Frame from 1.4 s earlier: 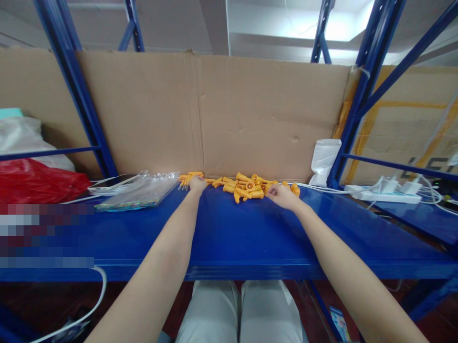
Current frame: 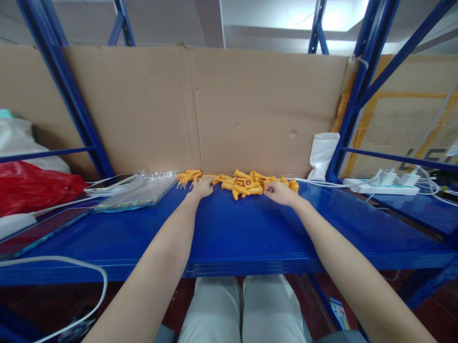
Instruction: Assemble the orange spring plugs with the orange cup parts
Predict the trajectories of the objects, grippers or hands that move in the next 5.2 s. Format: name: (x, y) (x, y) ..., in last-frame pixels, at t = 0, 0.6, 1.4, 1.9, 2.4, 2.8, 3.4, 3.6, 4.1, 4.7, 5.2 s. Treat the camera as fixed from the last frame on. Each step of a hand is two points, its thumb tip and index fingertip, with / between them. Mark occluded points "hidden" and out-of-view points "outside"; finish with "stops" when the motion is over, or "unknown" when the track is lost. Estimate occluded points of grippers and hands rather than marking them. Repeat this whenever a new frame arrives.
orange T-handled spring plug: (216, 180) (216, 180) (216, 180) (217, 177) (218, 174) (220, 163) (257, 156) (251, 163) (240, 175) stops
orange tapered cup part: (228, 179) (228, 179) (228, 179) (228, 179) (230, 181) (232, 175) (268, 174) (267, 178) (265, 177) (260, 179) (263, 177)
right hand: (266, 192)/(264, 196) (265, 193)/(263, 196) (265, 193)/(262, 196) (265, 193)/(263, 197) (264, 193)/(262, 197) (264, 192)/(261, 193) (262, 179)/(262, 178) (263, 182)/(262, 181) (261, 181)/(260, 170) (259, 183)/(258, 177) (261, 179)/(261, 172)

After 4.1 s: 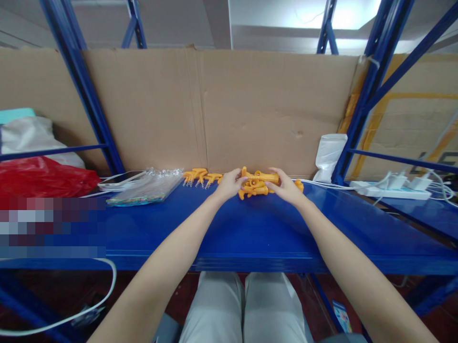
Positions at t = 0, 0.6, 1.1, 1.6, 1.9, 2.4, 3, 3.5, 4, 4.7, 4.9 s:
orange T-handled spring plug: (245, 174) (241, 174) (242, 174) (242, 174) (241, 173) (238, 172) (239, 172) (238, 173) (238, 172) (232, 171) (229, 170)
orange tapered cup part: (269, 177) (264, 179) (267, 177) (264, 177) (264, 177) (262, 177) (267, 181) (282, 178) (293, 191) (288, 190) (287, 190)
left hand: (248, 178)/(245, 180) (241, 178)/(239, 180) (246, 180)/(242, 181) (242, 177)/(241, 179) (241, 175)/(241, 177) (238, 173)/(239, 176) (240, 174)/(239, 177) (239, 172)/(238, 176) (239, 173)/(239, 176) (234, 167)/(232, 175) (233, 164)/(229, 175)
right hand: (266, 181)/(264, 170) (264, 183)/(263, 177) (265, 179)/(266, 172) (268, 172)/(267, 175) (267, 171)/(268, 175) (264, 179)/(265, 177) (266, 187)/(264, 181) (279, 183)/(281, 179) (288, 199)/(290, 196) unknown

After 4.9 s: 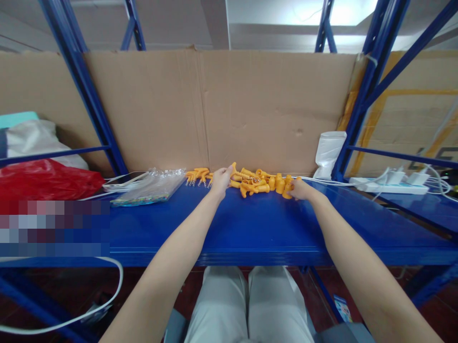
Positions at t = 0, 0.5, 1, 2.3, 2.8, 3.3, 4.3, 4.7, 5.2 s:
orange T-handled spring plug: (233, 169) (233, 171) (235, 178) hidden (210, 169) (210, 169) (210, 169) (210, 169) hidden
orange tapered cup part: (288, 188) (279, 187) (273, 187) (271, 182) stops
left hand: (234, 163)/(231, 173) (231, 171)/(231, 172) (234, 170)/(233, 173) unknown
right hand: (289, 193)/(287, 191) (278, 194)/(278, 194) (276, 190)/(274, 189) (269, 193)/(267, 195) (269, 193)/(267, 197) stops

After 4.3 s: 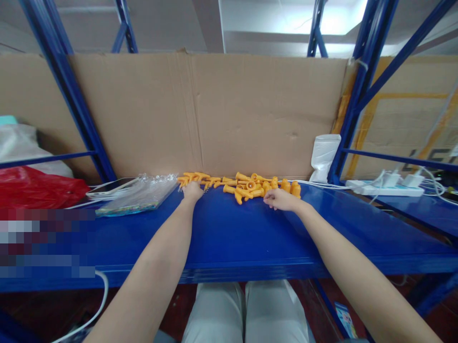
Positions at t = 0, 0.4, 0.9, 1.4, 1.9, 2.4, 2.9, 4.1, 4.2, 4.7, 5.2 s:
orange tapered cup part: hidden hidden hidden hidden hidden (244, 194) (252, 186) (255, 182) stops
orange plug and cup assembly: (243, 194) (243, 194) (243, 194) (247, 195) (251, 197) (246, 201) stops
left hand: (202, 188)/(202, 183) (202, 189)/(204, 183) (212, 180)/(216, 179) (254, 198)/(247, 192) (251, 197)/(246, 192) (240, 177)/(232, 186) (239, 171)/(230, 183) (243, 177)/(241, 182) (243, 175)/(238, 181) (240, 171)/(235, 176) (236, 177)/(235, 180)
right hand: (264, 200)/(263, 204) (264, 201)/(264, 204) (264, 201)/(265, 204) (263, 200)/(264, 204) (262, 200)/(264, 204) (261, 202)/(254, 200) (257, 181)/(248, 192) (257, 178)/(261, 181) (259, 176)/(262, 182) (256, 180)/(260, 182) (256, 182)/(258, 181)

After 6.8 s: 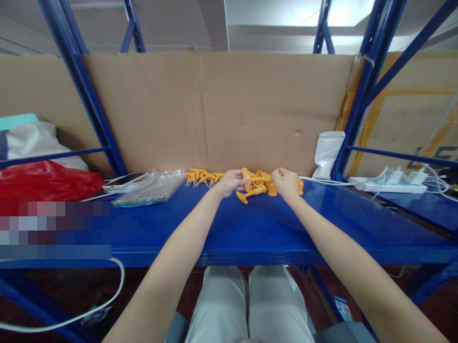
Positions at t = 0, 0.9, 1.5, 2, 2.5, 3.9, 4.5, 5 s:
orange tapered cup part: (266, 178) (268, 180) (266, 183) (267, 188) stops
right hand: (274, 170)/(272, 179) (273, 172)/(268, 183) (270, 177)/(271, 183) (258, 194)/(264, 194) (264, 191)/(260, 193) (258, 190)/(259, 189) (260, 188)/(260, 186) (262, 188)/(261, 186)

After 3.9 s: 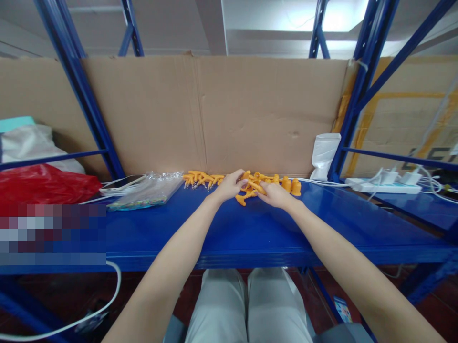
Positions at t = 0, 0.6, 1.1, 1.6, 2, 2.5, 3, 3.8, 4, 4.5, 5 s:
right hand: (256, 192)/(257, 190) (257, 189)/(258, 187) (260, 190)/(259, 187) (259, 191)/(259, 192) (260, 188)/(261, 188) (262, 187)/(263, 187) (258, 191)/(258, 193) (260, 188)/(261, 187) (261, 189)/(262, 186) (256, 191)/(257, 188) (258, 185)/(259, 181)

